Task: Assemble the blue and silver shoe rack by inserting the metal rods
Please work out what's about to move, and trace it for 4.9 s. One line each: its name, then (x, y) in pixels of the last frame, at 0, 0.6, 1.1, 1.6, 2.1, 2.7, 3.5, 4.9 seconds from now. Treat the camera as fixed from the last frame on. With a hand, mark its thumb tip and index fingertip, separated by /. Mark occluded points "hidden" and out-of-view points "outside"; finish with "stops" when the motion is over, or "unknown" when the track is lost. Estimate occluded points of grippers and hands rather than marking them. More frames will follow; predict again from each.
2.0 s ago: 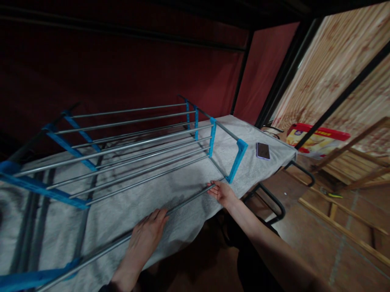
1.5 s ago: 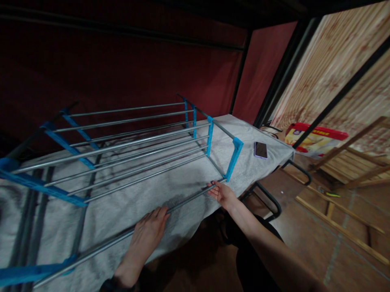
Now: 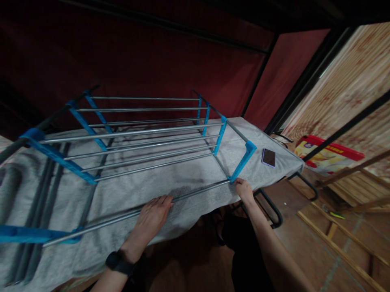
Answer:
silver metal rod: (172, 200) (149, 212) (153, 214) (165, 212) (166, 208) (164, 206) (166, 207) (177, 200)
left hand: (170, 204)/(173, 203) (170, 209)/(173, 208) (169, 212)/(169, 210) (30, 241)/outside (69, 235)/(73, 235) (75, 249)/(80, 234) (77, 246)/(79, 235) unknown
right hand: (238, 187)/(232, 186) (234, 187)/(234, 188) (198, 202)/(190, 196) (202, 200)/(193, 198) (205, 198)/(194, 196) (204, 199)/(191, 195) (205, 197)/(191, 195) (237, 186)/(231, 182)

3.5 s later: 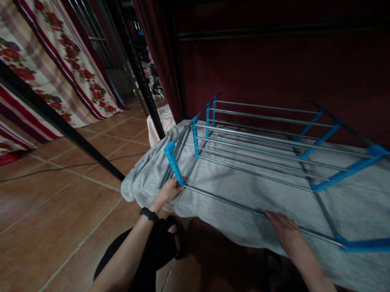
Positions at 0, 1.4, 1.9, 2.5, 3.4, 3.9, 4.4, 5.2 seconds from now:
right hand: (283, 228)/(265, 213) (358, 257)/(343, 243) (355, 254)/(342, 240) (318, 204)/(323, 191) (315, 193)/(313, 182) stops

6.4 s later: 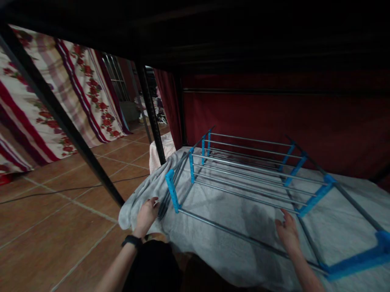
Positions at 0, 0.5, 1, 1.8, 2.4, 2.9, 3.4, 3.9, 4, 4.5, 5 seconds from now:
silver metal rod: hidden (175, 175) (164, 171) (228, 220) (236, 210) (234, 205) (232, 194) (229, 183) (230, 178) (224, 155) (214, 169)
left hand: (157, 203)/(157, 200) (162, 202)/(163, 201) (151, 203)/(152, 208) (181, 236)/(183, 232) (212, 206)/(217, 206) (211, 201)/(216, 201) (209, 195)/(216, 192) (208, 186)/(213, 183) (211, 184)/(215, 181) (234, 191)/(233, 190) (245, 202)/(242, 201)
right hand: (276, 219)/(280, 209) (261, 222)/(257, 214) (254, 223)/(248, 214) (263, 222)/(259, 213) (272, 217)/(274, 218) (275, 219)/(276, 216) (264, 200)/(262, 200) (255, 199)/(250, 195) (254, 200)/(250, 196) (241, 211)/(233, 209) (242, 207)/(238, 206)

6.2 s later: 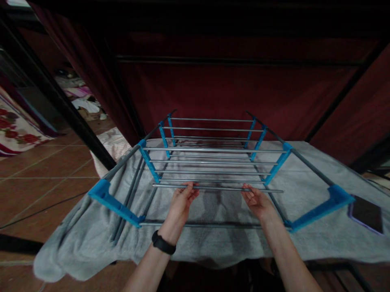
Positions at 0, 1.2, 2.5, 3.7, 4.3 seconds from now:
silver metal rod: (216, 188) (205, 190) (207, 190) (211, 191) (215, 195)
left hand: (194, 183)/(192, 185) (168, 191)/(168, 188) (159, 190)/(157, 189) (174, 195)/(179, 193) (184, 201)/(192, 197)
right hand: (249, 190)/(251, 186) (243, 186)/(242, 185) (254, 188)/(254, 186) (262, 189)/(263, 188) (260, 192)/(261, 188)

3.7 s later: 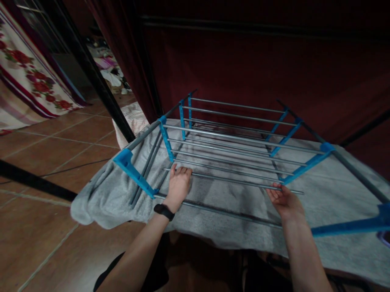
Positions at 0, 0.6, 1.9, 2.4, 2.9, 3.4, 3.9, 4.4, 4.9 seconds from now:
silver metal rod: (224, 179) (227, 183) (221, 182) (217, 181) (217, 182) (216, 182) (220, 182) (219, 183) (227, 181)
left hand: (187, 176)/(192, 175) (196, 184)/(204, 181) (200, 183)/(199, 182) (197, 182)/(197, 180) (199, 184)/(198, 181) (201, 185)/(202, 182) (204, 185)/(205, 183) (207, 188)/(207, 185) (195, 180)/(194, 178)
right hand: (279, 188)/(281, 187) (276, 190)/(278, 187) (281, 186)/(283, 184) (288, 187)/(290, 184) (287, 185)/(288, 183) (279, 182)/(281, 181) (264, 180)/(265, 180) (253, 179)/(253, 180) (262, 180)/(264, 180)

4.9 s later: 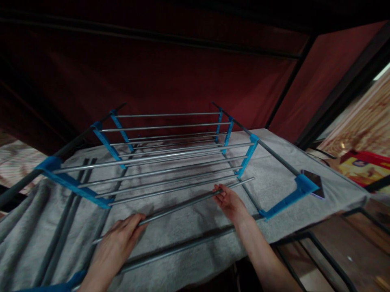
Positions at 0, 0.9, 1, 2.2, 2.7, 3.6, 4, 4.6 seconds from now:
silver metal rod: (186, 205) (184, 200) (185, 200) (184, 200) (178, 204) (170, 211) stops
left hand: (144, 226)/(144, 221) (113, 228)/(117, 221) (115, 227)/(117, 221) (127, 223)/(125, 223) (142, 222)/(143, 216) (158, 223)/(158, 216) (159, 223)/(159, 217) (160, 223)/(158, 220)
right hand: (220, 187)/(221, 186) (234, 182)/(235, 181) (233, 181)/(234, 181) (231, 181)/(232, 183) (226, 186)/(227, 184) (229, 185)/(231, 184) (234, 184)/(234, 183) (238, 184)/(236, 182)

